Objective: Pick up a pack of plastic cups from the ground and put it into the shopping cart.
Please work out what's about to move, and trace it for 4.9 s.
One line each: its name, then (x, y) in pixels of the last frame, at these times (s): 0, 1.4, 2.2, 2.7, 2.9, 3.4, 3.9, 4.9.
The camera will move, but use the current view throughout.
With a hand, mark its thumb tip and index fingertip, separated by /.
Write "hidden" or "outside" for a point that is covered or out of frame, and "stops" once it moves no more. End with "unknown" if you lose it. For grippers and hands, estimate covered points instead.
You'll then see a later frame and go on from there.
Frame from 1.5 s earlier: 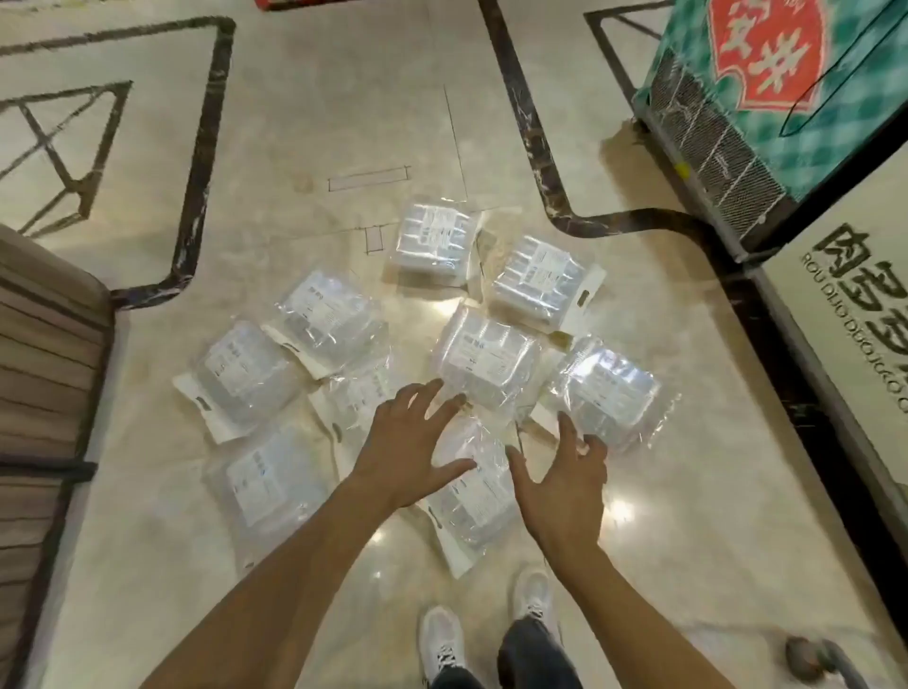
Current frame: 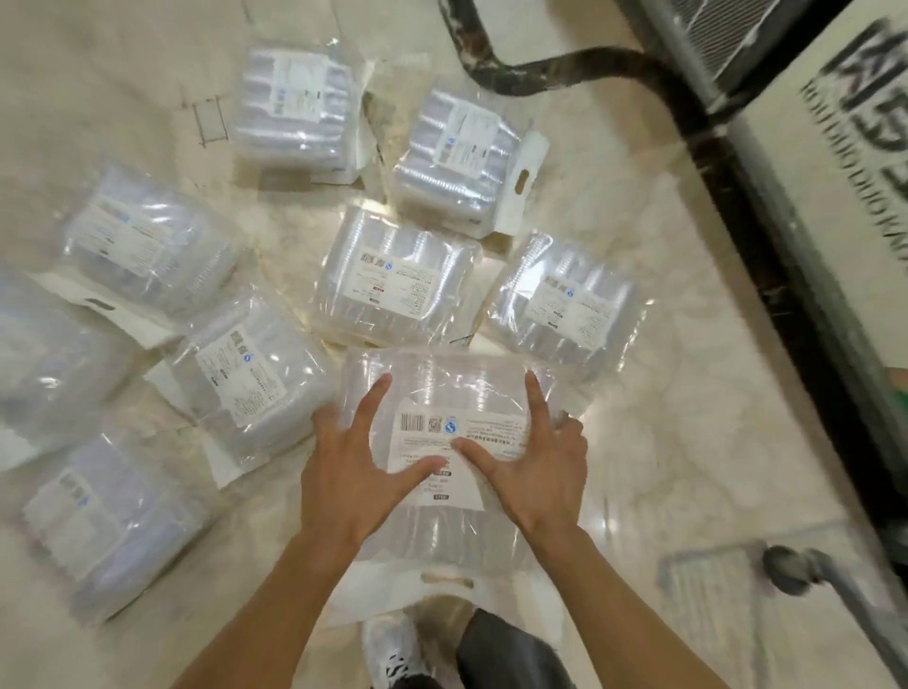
clear pack of plastic cups: (447, 462) hidden outside outside outside outside stops

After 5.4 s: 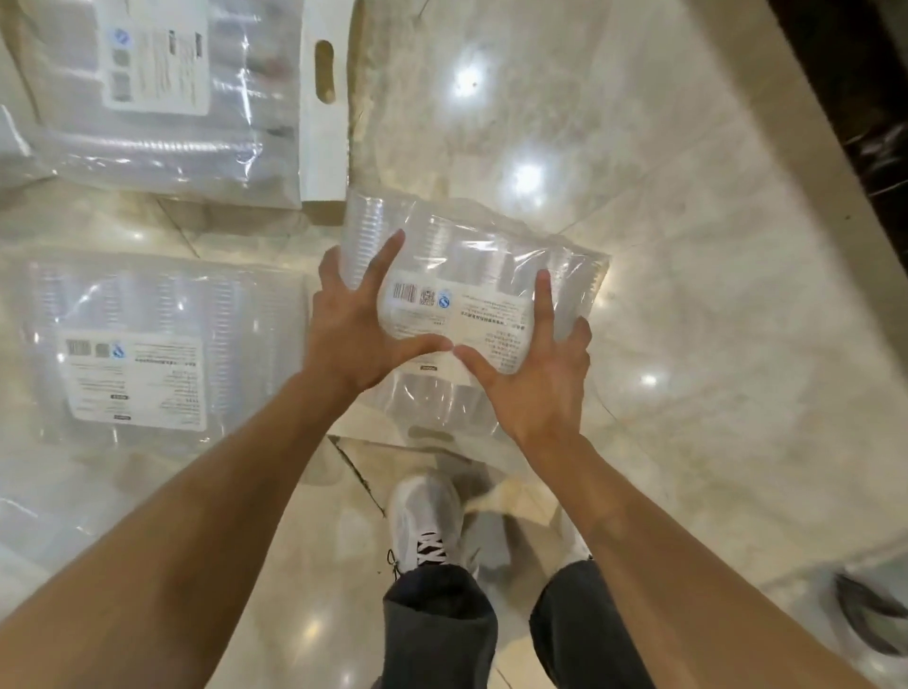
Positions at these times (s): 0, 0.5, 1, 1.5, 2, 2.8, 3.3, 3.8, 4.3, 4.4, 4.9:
clear pack of plastic cups: (461, 324) (520, 318) hidden hidden hidden hidden hidden hidden hidden hidden hidden
left hand: (456, 344)/(398, 238) (515, 342)/(444, 197) unknown
right hand: (459, 345)/(550, 272) (512, 345)/(657, 251) unknown

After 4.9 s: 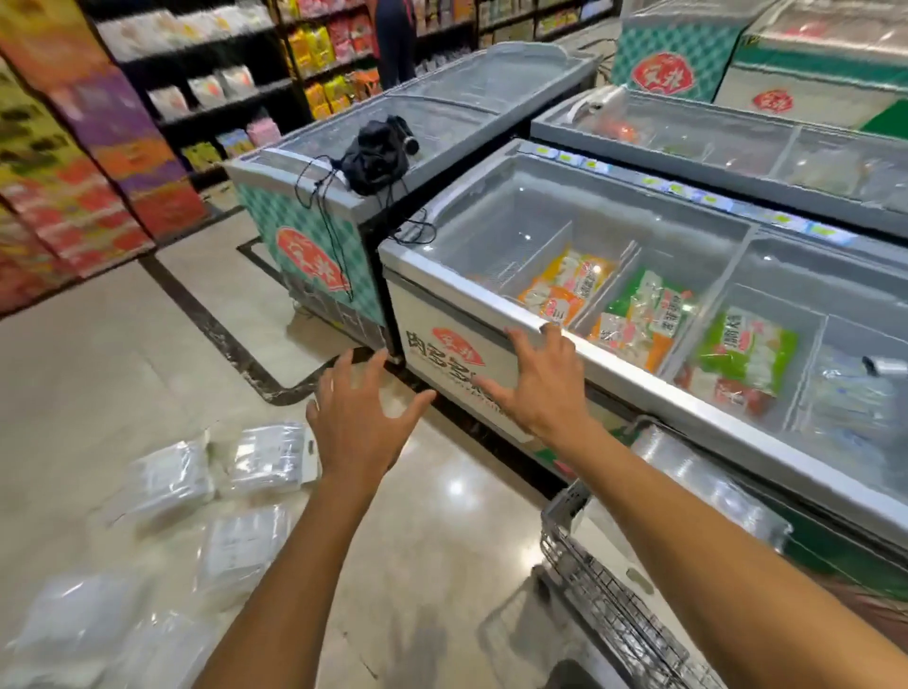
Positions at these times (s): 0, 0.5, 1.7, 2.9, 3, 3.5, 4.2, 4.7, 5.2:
clear pack of plastic cups: (270, 457) (270, 457) (270, 457) (268, 441) (263, 423) (217, 315) (386, 258) (574, 306) (805, 464)
left hand: (432, 388)/(384, 352) (104, 474)/(44, 461) (185, 401)/(165, 413) (262, 431)/(232, 437) (256, 416)/(224, 417) (200, 307)/(167, 293) (367, 249)/(352, 208) (561, 291)/(565, 247) (811, 455)/(807, 389)
right hand: (472, 376)/(509, 330) (198, 413)/(224, 357) (188, 382)/(191, 368) (265, 430)/(259, 403) (261, 415)/(258, 385) (200, 301)/(225, 265) (370, 251)/(432, 210) (561, 300)/(657, 282) (800, 465)/outside

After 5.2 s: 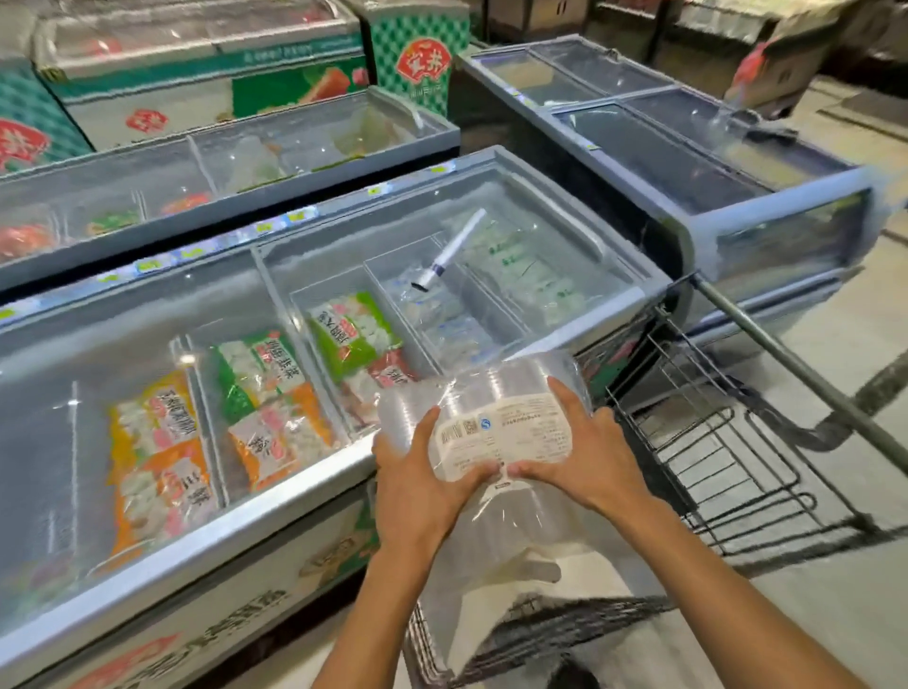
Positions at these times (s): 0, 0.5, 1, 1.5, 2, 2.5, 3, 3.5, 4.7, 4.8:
clear pack of plastic cups: (497, 448) (601, 415) (586, 435) (590, 437) (583, 446) stops
left hand: (503, 464)/(440, 402) (638, 407)/(567, 360) (591, 399)/(554, 400) (596, 417)/(577, 400) (583, 425)/(568, 409) (584, 427)/(568, 407) (578, 401)/(546, 375) (486, 539)/(397, 529) unknown
right hand: (504, 470)/(554, 376) (618, 415)/(634, 371) (606, 413)/(621, 396) (596, 401)/(601, 377) (591, 426)/(599, 397) (597, 430)/(606, 405) (621, 395)/(631, 370) (510, 507)/(486, 432) unknown

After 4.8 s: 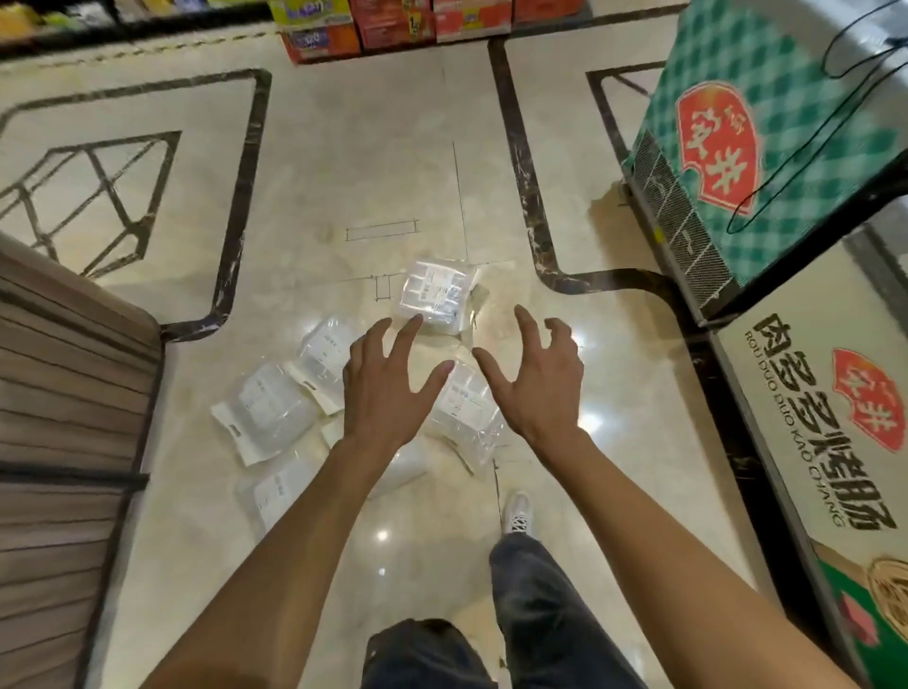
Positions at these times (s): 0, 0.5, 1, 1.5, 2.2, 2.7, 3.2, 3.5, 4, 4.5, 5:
clear pack of plastic cups: (465, 408) (465, 408) (472, 402) (483, 407) (620, 305) (866, 392) outside outside hidden hidden outside
left hand: (446, 360)/(413, 316) (466, 372)/(458, 350) (465, 402)/(455, 370) (473, 400)/(466, 366) (615, 286)/(597, 219) (898, 357)/outside unknown
right hand: (481, 346)/(523, 312) (482, 376)/(506, 363) (468, 399)/(496, 387) (479, 399)/(511, 388) (627, 283)/(699, 268) outside unknown

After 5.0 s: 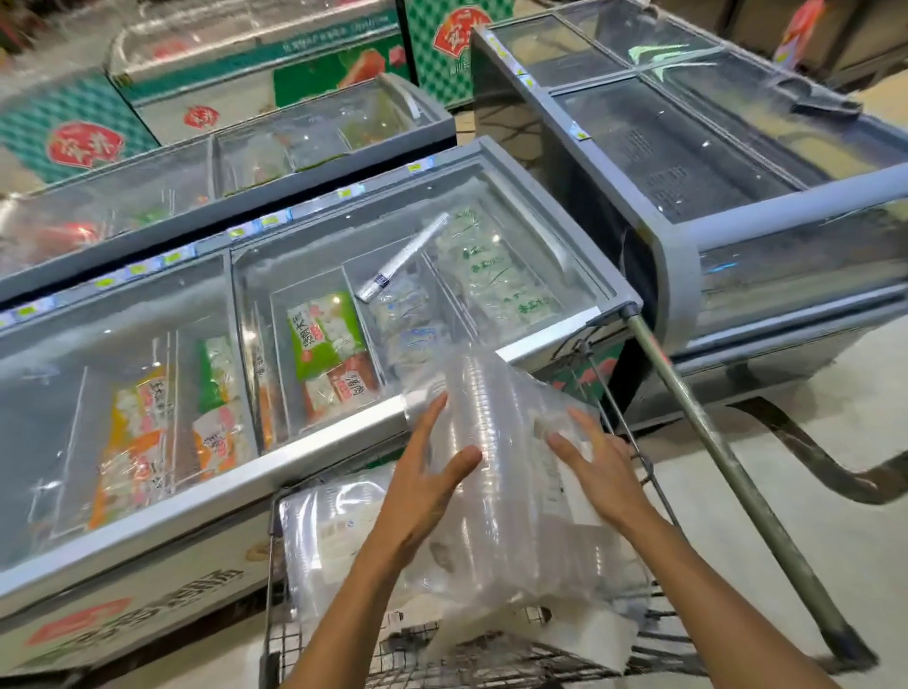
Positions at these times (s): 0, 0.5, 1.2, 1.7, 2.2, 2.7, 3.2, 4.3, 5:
clear pack of plastic cups: (511, 476) (531, 452) (567, 439) (564, 432) (565, 404) (565, 404) hidden hidden hidden
left hand: (485, 451)/(449, 386) (526, 395)/(505, 369) (562, 376)/(550, 355) (562, 371)/(532, 339) (372, 429)/(328, 402) outside unknown
right hand: (549, 430)/(569, 406) (532, 401)/(548, 356) (571, 377)/(588, 345) (579, 368)/(597, 340) (393, 399)/(408, 349) outside unknown

